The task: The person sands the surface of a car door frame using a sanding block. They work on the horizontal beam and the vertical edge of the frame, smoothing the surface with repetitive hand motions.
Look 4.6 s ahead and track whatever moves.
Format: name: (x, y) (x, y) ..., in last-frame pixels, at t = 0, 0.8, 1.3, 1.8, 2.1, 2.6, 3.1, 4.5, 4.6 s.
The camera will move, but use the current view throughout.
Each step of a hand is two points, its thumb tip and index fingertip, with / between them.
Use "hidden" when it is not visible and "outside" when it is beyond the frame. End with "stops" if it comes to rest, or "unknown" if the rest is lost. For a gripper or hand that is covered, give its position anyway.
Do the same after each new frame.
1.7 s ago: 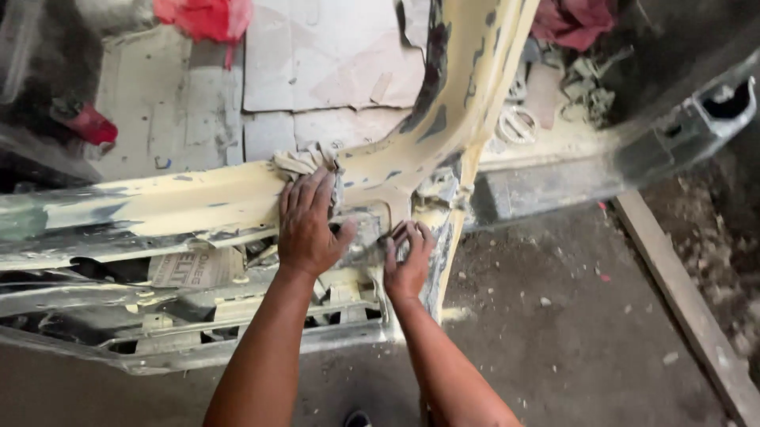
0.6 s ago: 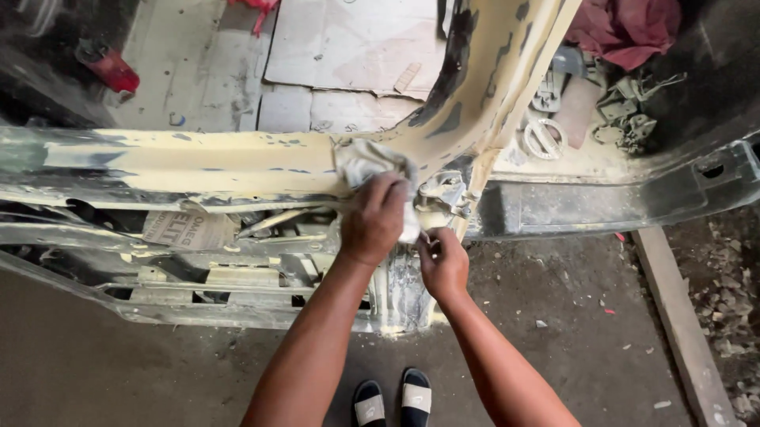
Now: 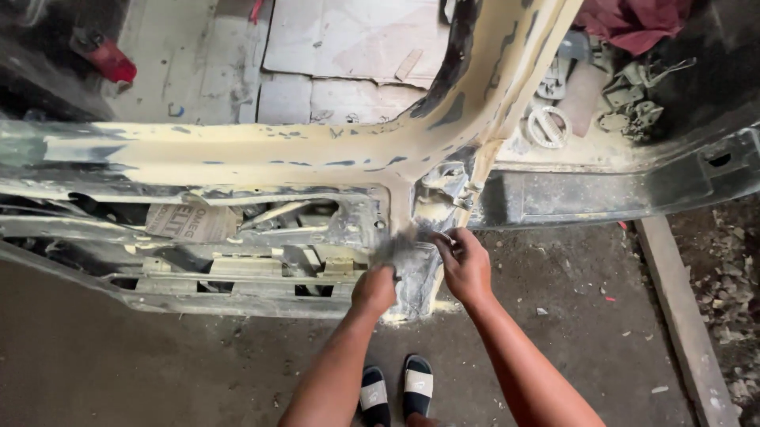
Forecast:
dirty white rag: (392, 259) (376, 275) (372, 284) (375, 276) (381, 284) (382, 286) (380, 282) stops
small brown sandpaper block: (439, 238) (388, 209) (393, 219) (392, 215) (385, 206) (389, 231) (389, 209) (395, 230) (393, 219)
left hand: (392, 274)/(396, 272) (378, 278)/(378, 266) (369, 286)/(369, 274) (376, 276)/(376, 265) (384, 280)/(386, 272) (385, 280)/(384, 270) (386, 277)/(385, 267) (380, 272)/(378, 260) (380, 273)/(377, 263)
right hand: (436, 242)/(447, 243) (391, 211)/(398, 210) (391, 214)/(401, 214) (388, 213)/(401, 217) (387, 209)/(396, 211) (393, 221)/(392, 217) (393, 208)/(402, 209) (391, 225)/(406, 226) (392, 219)/(404, 221)

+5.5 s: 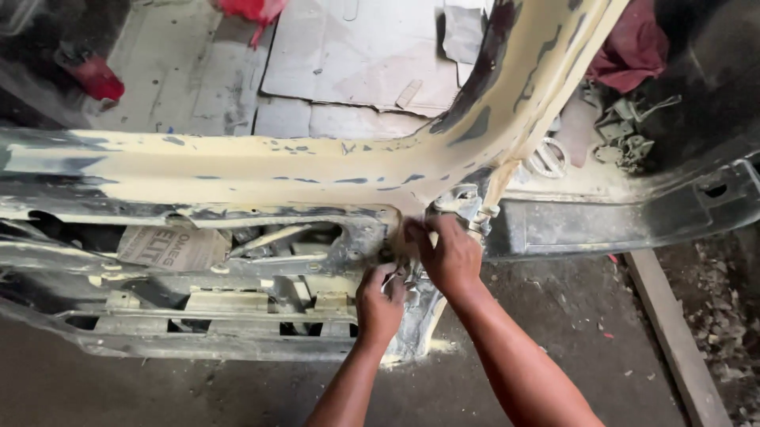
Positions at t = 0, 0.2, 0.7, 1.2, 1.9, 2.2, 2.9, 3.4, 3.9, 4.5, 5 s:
small brown sandpaper block: (413, 230) (412, 244) (412, 215) (406, 234) (417, 211) (419, 211) (415, 235) (415, 220) (416, 219) (417, 221) (415, 248)

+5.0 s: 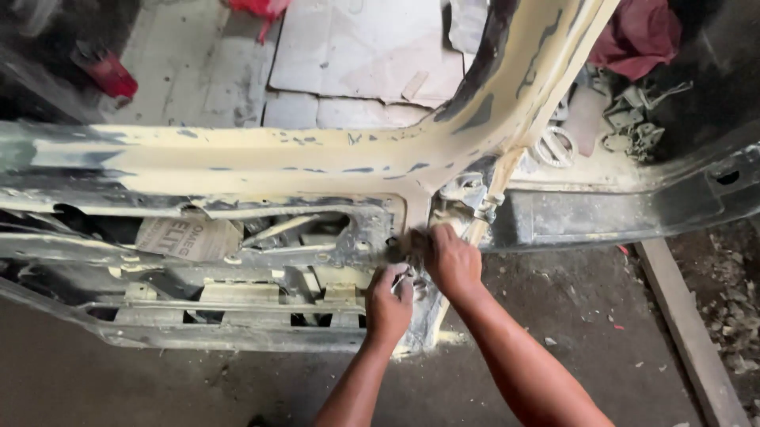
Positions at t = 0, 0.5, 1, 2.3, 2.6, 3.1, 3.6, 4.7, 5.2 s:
dirty white rag: (404, 280) (398, 271) (408, 203) (402, 284) (401, 266) (403, 266) (402, 269) (404, 268) (403, 260)
small brown sandpaper block: (417, 242) (419, 202) (438, 270) (414, 248) (412, 241) (420, 246) (420, 253) (421, 252) (416, 238)
left hand: (403, 275)/(401, 262) (401, 276)/(399, 264) (413, 212)/(411, 196) (402, 287)/(399, 276) (405, 276)/(401, 264) stops
right hand: (422, 230)/(433, 226) (422, 216)/(432, 213) (434, 274)/(444, 276) (419, 243)/(432, 249) (412, 242)/(427, 250) (419, 243)/(431, 254) (419, 246)/(432, 255) (421, 243)/(433, 247) (421, 239)/(436, 249)

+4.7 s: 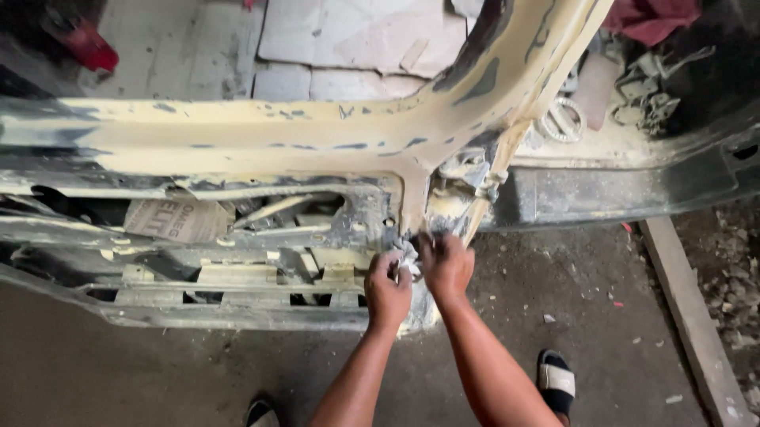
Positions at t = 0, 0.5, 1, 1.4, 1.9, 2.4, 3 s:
small brown sandpaper block: (423, 242) (418, 227) (419, 233) (417, 226) (422, 230) (419, 231) (417, 235)

